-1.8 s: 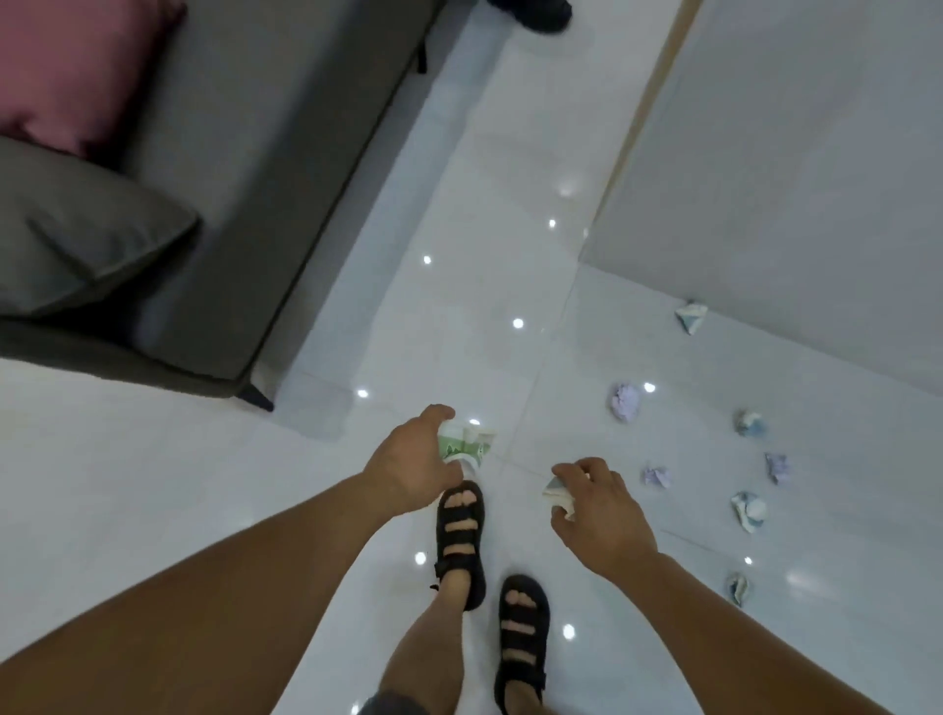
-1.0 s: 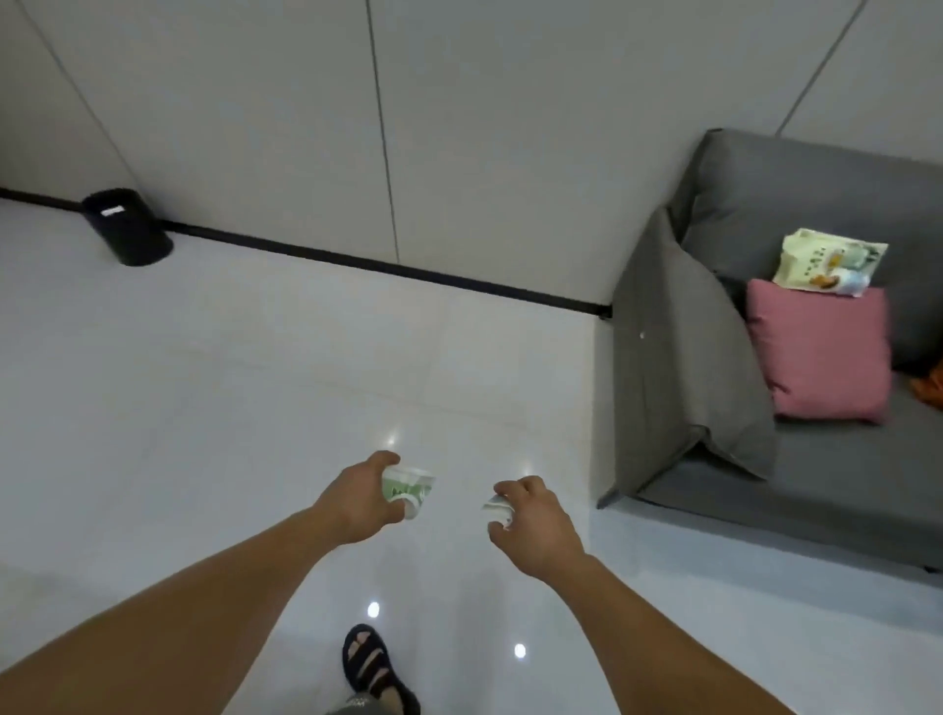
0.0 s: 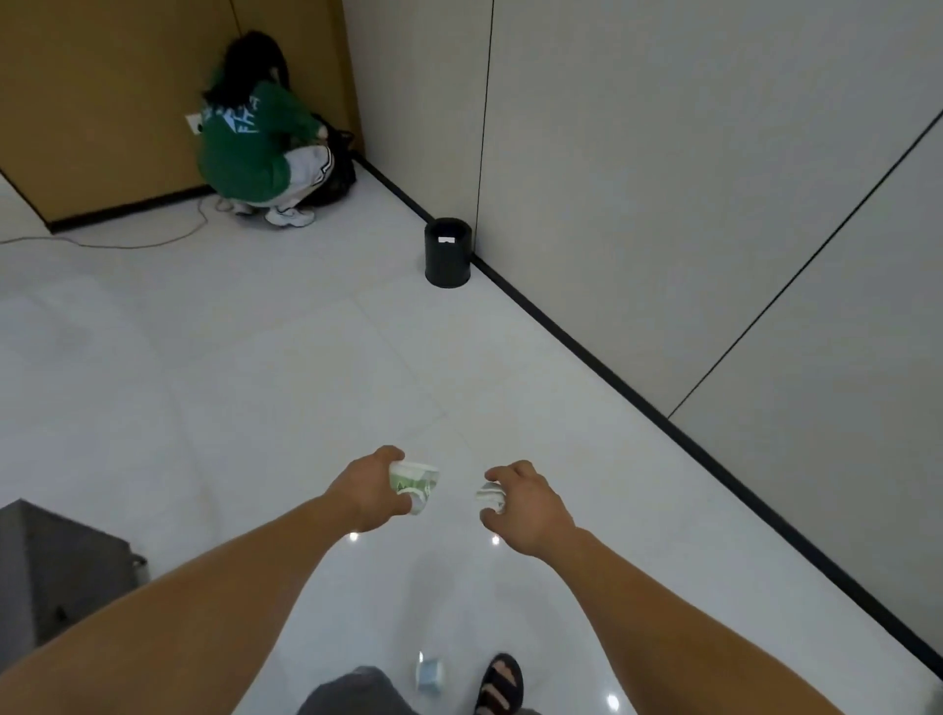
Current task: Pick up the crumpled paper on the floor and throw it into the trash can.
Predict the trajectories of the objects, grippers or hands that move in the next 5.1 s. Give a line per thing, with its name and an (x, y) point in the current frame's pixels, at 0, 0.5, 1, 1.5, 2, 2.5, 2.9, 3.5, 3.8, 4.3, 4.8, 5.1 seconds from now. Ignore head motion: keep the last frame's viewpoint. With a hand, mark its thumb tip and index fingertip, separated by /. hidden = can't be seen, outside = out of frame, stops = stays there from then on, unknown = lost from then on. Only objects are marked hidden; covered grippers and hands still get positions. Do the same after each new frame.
crushed green and white paper cup: (414, 484) (377, 315) (394, 203) (410, 151) (422, 126) (441, 184) (437, 212) hidden hidden hidden hidden hidden
crumpled white patterned paper cup: (491, 497) (428, 319) (434, 216) (443, 163) (446, 137) (455, 192) hidden hidden hidden hidden hidden hidden
left hand: (413, 500)/(400, 452) (375, 322)/(366, 300) (392, 203)/(386, 190) (410, 151)/(403, 144) (422, 125)/(419, 124) (441, 183)/(437, 185) (436, 214)/(431, 214) (434, 151)/(443, 153) (449, 147)/(468, 150) (428, 173)/(457, 187) (461, 240)/(490, 263) (470, 297)/(499, 328)
right hand: (484, 508)/(487, 472) (422, 325)/(427, 309) (428, 217)/(433, 209) (438, 163)/(442, 161) (442, 135)/(448, 135) (452, 191)/(457, 191) (448, 222)/(457, 219) (438, 159)/(456, 164) (442, 161)/(464, 169) (418, 192)/(434, 207) (419, 267)/(418, 296) (426, 317)/(419, 352)

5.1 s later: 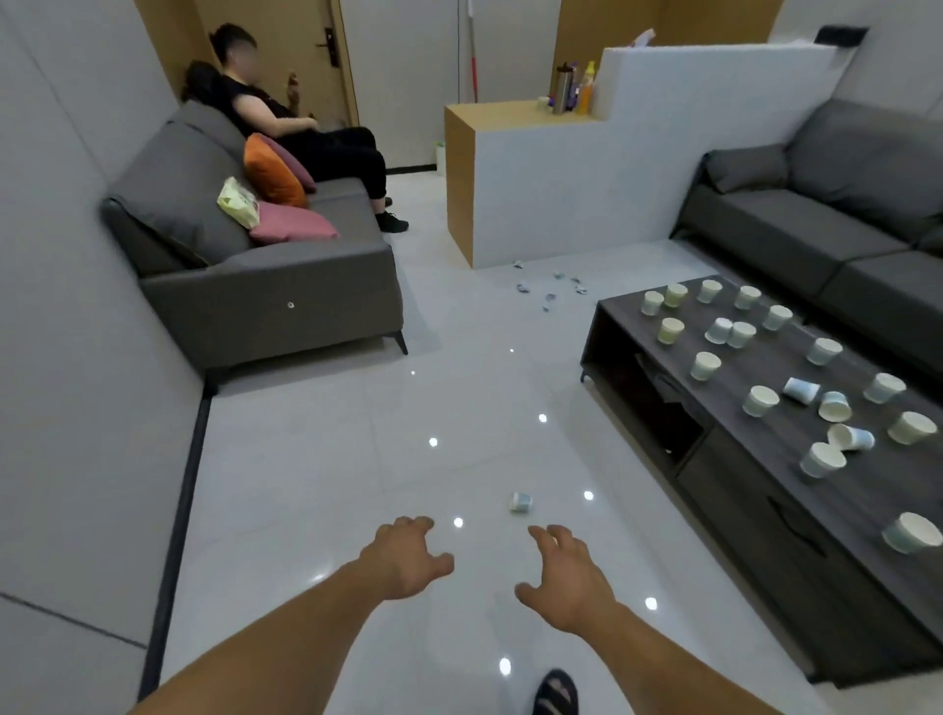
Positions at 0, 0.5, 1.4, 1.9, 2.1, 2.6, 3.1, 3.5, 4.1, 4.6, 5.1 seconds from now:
blue and white paper cup: (520, 503) (520, 503) (520, 503) (507, 473) (503, 411) (498, 281) (515, 239) (526, 219) (533, 247) (523, 311) (526, 306)
left hand: (453, 556)/(428, 518) (514, 421)/(493, 410) (503, 450)/(494, 451) (513, 435)/(503, 434) (513, 382)/(506, 377) (510, 254)/(498, 248) (530, 214)/(518, 211) (537, 194)/(528, 196) (546, 224)/(536, 226) (532, 292)/(524, 291) (534, 287)/(525, 286)
right hand: (515, 581)/(533, 522) (560, 440)/(567, 412) (524, 483)/(527, 467) (508, 453)/(515, 446) (502, 391)/(508, 385) (518, 273)/(532, 266) (564, 230)/(573, 227) (564, 211)/(571, 210) (561, 244)/(563, 245) (546, 309)/(545, 309) (549, 295)/(552, 295)

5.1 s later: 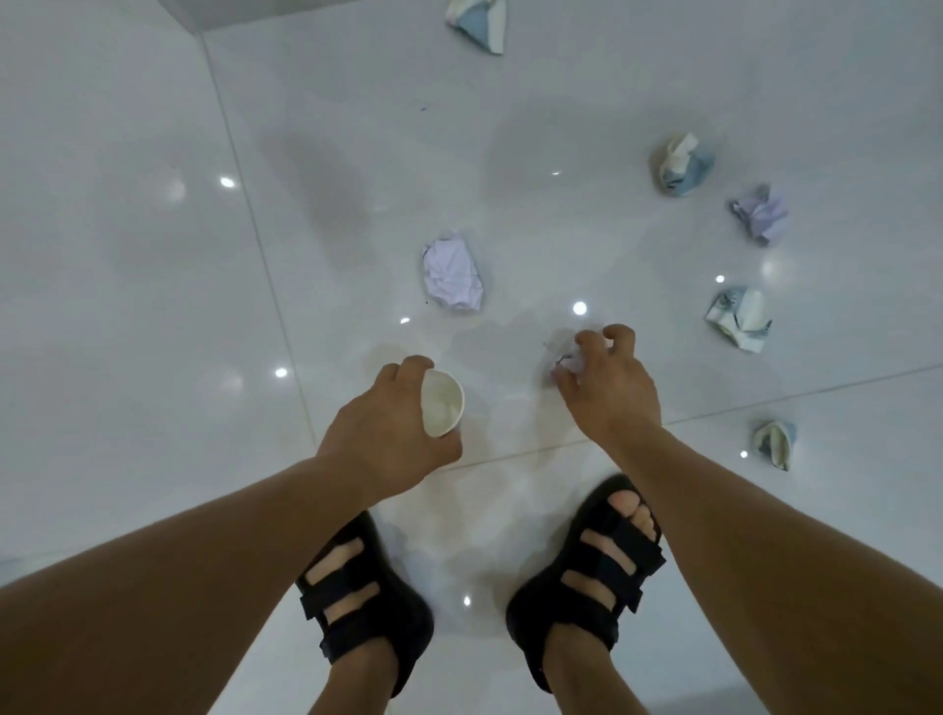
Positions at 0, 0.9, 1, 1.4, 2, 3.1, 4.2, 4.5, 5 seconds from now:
crumpled lilac paper: (570, 363) (181, 535) hidden hidden hidden hidden hidden hidden hidden
right hand: (564, 364)/(582, 341) (92, 650)/(84, 474) unknown

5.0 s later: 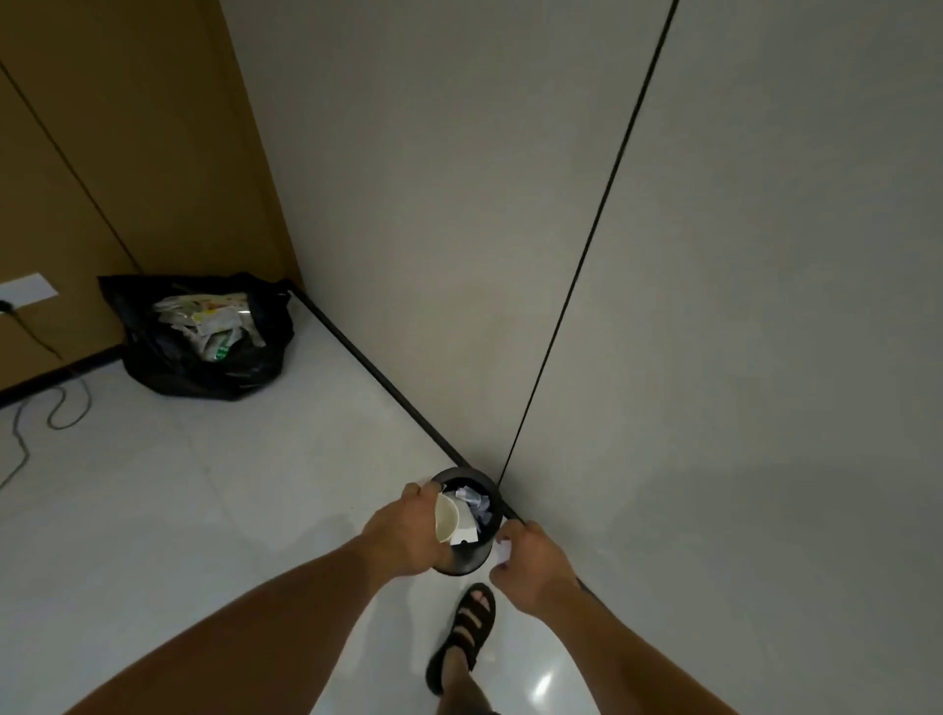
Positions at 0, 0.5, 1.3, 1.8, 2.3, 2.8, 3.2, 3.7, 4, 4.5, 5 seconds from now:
blue and white paper cup: (445, 517) (456, 457) (455, 444) hidden hidden hidden hidden hidden hidden hidden hidden
crumpled lilac paper: (502, 551) (492, 470) hidden hidden hidden hidden hidden hidden hidden hidden hidden
left hand: (455, 552)/(437, 483) (462, 471)/(450, 438) (447, 465)/(444, 436) (487, 471)/(511, 438) outside unknown
right hand: (497, 567)/(497, 539) (488, 473)/(487, 464) (470, 479)/(489, 463) (495, 511)/(533, 503) outside unknown

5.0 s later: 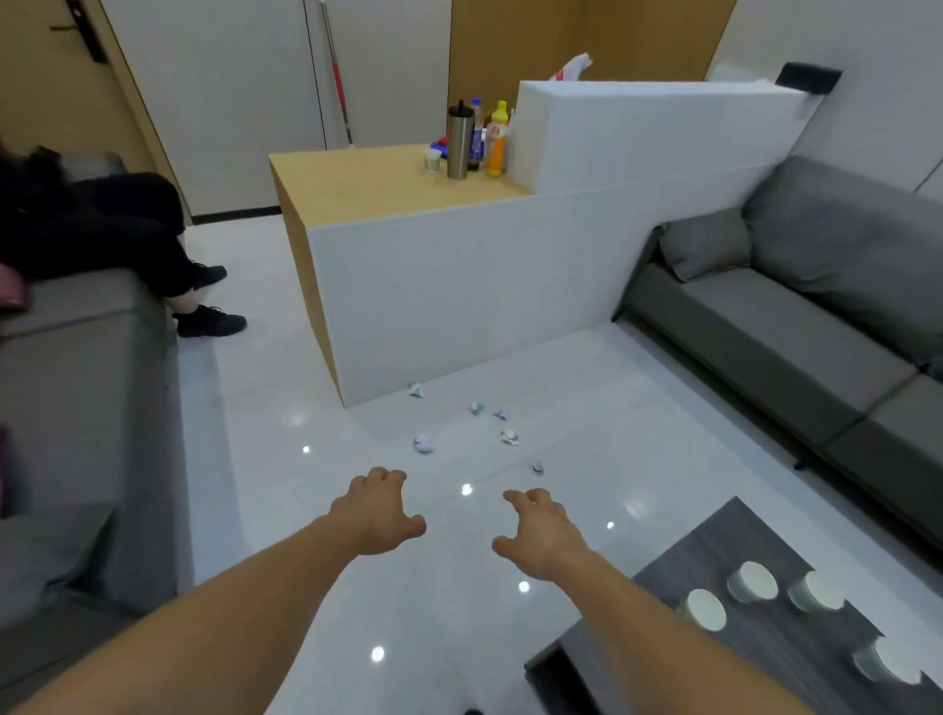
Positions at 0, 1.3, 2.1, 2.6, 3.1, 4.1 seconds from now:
tightly crushed blue and white paper cup: (536, 467) (536, 467) (535, 465) (498, 422) (458, 444) (423, 352)
crumpled white cup with blue print: (508, 436) (508, 436) (508, 436) (508, 436) (501, 444) (447, 332)
left hand: (423, 518)/(400, 470) (530, 331)/(513, 330) (507, 451)/(497, 451) (503, 422)/(502, 425) (462, 449)/(459, 449) (428, 351)/(416, 356)
right hand: (495, 536)/(508, 487) (560, 352)/(560, 347) (533, 470)/(538, 464) (496, 430)/(497, 417) (500, 450)/(502, 439) (450, 340)/(434, 331)

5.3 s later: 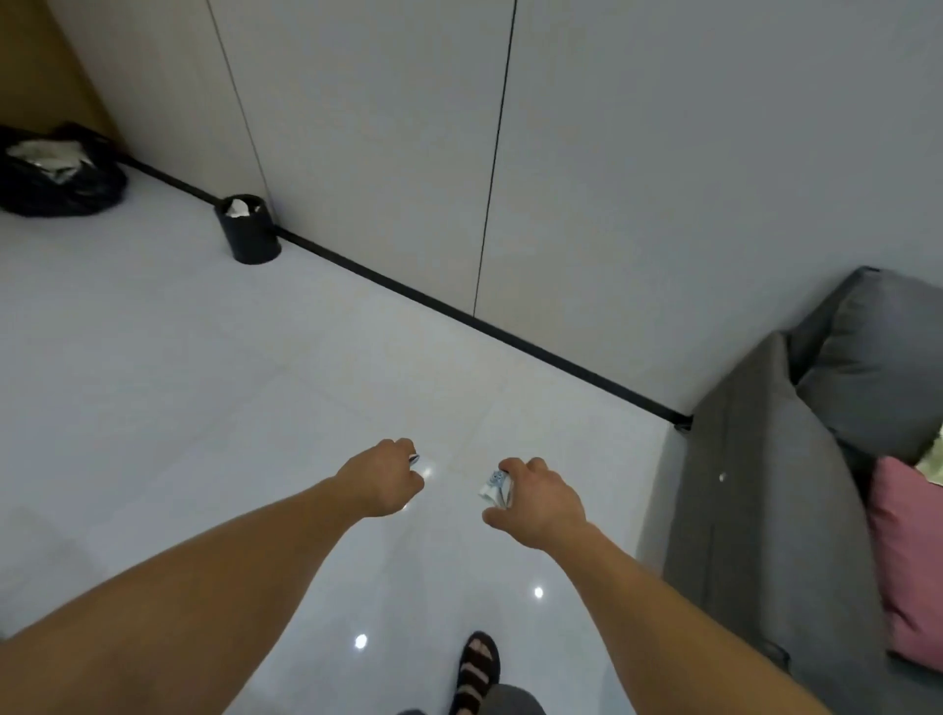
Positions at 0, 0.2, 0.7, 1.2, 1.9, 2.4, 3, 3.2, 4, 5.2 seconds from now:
tightly crushed blue and white paper cup: (413, 458) (357, 395) (213, 277) (171, 184) (130, 114) (154, 92) (188, 128) (210, 166) hidden hidden
crumpled white cup with blue print: (498, 488) (436, 401) (285, 276) (228, 187) (173, 115) (187, 102) (207, 130) (225, 168) hidden hidden
left hand: (413, 469)/(408, 457) (358, 401)/(353, 395) (214, 279)/(211, 282) (172, 183)/(170, 188) (130, 112)/(129, 117) (154, 89)/(152, 94) (187, 125)/(187, 130) (211, 164)/(209, 166) (205, 136)/(203, 140) (189, 139)/(223, 146)
right hand: (483, 510)/(501, 464) (425, 421)/(437, 383) (278, 289)/(288, 266) (222, 195)/(229, 183) (167, 121)/(176, 114) (181, 103)/(190, 100) (200, 130)/(210, 134) (220, 168)/(229, 170) (216, 138)/(230, 139) (168, 152)/(186, 165)

